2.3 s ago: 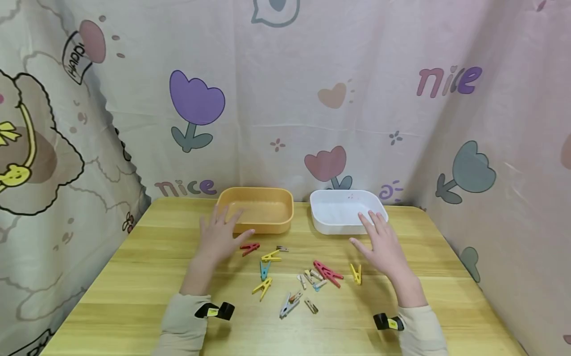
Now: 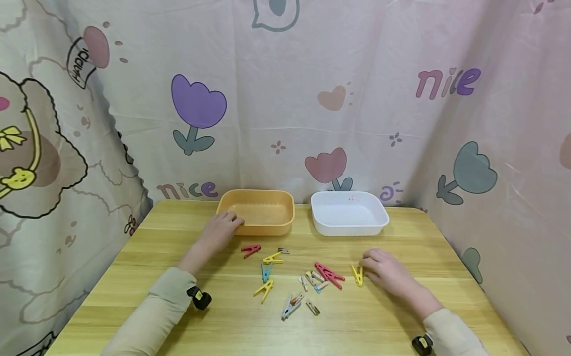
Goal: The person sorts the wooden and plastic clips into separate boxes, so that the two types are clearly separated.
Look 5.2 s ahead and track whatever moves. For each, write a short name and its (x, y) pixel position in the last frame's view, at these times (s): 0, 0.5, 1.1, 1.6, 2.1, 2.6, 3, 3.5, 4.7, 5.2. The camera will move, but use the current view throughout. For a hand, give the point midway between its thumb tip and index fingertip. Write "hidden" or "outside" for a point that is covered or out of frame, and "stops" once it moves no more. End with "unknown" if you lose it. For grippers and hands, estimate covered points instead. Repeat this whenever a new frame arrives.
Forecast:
yellow plastic clothespin: (359, 276) (359, 276) (355, 264) (344, 247) (334, 229) (317, 215) (304, 207) (293, 196) (280, 195) (278, 210)
right hand: (357, 272) (359, 274) (359, 266) (347, 250) (336, 230) (319, 216) (306, 209) (294, 200) (281, 199) (281, 196)

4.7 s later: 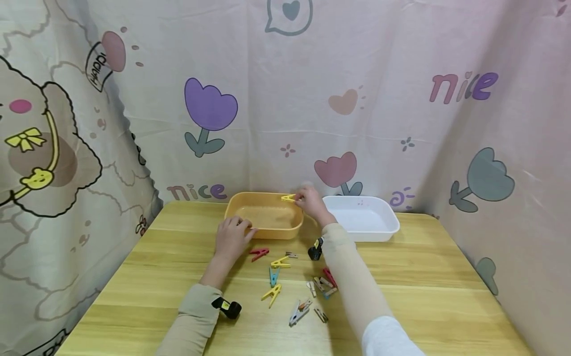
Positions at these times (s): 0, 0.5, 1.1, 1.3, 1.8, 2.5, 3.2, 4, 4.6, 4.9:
yellow plastic clothespin: (289, 198) (287, 214) stops
right hand: (290, 202) (290, 200) (292, 198) (292, 198) (294, 201) (296, 221) (296, 245) (316, 263) (332, 274) (339, 283)

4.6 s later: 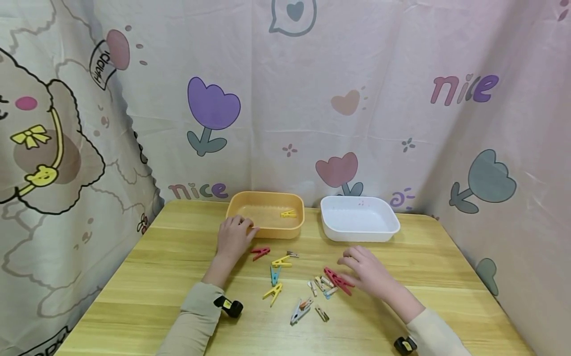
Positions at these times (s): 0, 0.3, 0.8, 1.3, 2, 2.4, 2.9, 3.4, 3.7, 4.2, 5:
red plastic clothespin: (343, 284) (343, 284) (342, 284) (343, 283) (339, 271) (333, 260) (321, 250) (315, 240) (311, 234) (303, 225) (290, 211)
right hand: (334, 273) (340, 282) (345, 294) (347, 293) (343, 278) (336, 268) (324, 256) (317, 245) (313, 239) (305, 229) (290, 215)

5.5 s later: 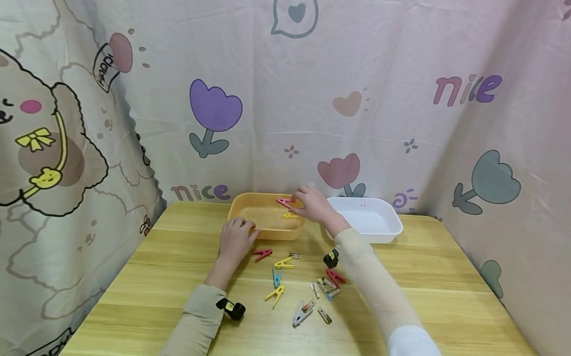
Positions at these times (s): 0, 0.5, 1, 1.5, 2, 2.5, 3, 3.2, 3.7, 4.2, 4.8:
red plastic clothespin: (286, 202) (282, 200) (280, 198) (279, 203) (277, 213) stops
right hand: (285, 207) (280, 206) (277, 203) (275, 201) (277, 200) (285, 201) (294, 207) (297, 210) (304, 216) (311, 225) (323, 243)

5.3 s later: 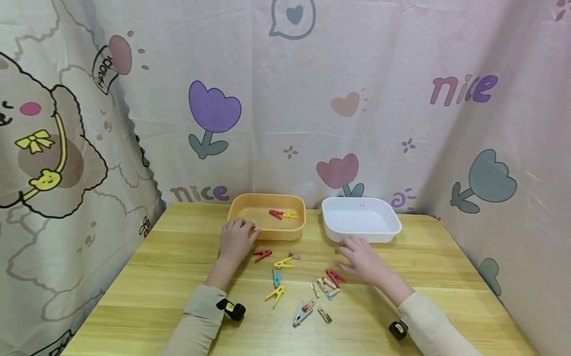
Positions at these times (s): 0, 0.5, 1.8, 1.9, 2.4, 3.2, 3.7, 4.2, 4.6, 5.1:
red plastic clothespin: (335, 277) (334, 277) (332, 276) (331, 274) (327, 263) (314, 239) (304, 226) (297, 216) (293, 211) (289, 208)
right hand: (331, 261) (335, 278) (336, 278) (336, 277) (332, 263) (319, 238) (308, 225) (301, 215) (296, 211) (291, 209)

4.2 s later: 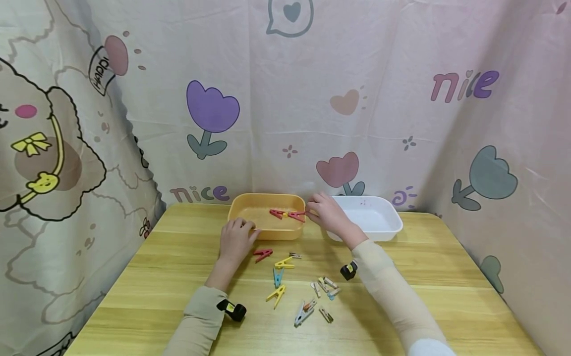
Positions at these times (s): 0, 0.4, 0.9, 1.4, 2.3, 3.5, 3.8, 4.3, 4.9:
right hand: (301, 214) (296, 211) (291, 209) (291, 206) (296, 210) (310, 235) (309, 246) (302, 268) (299, 293)

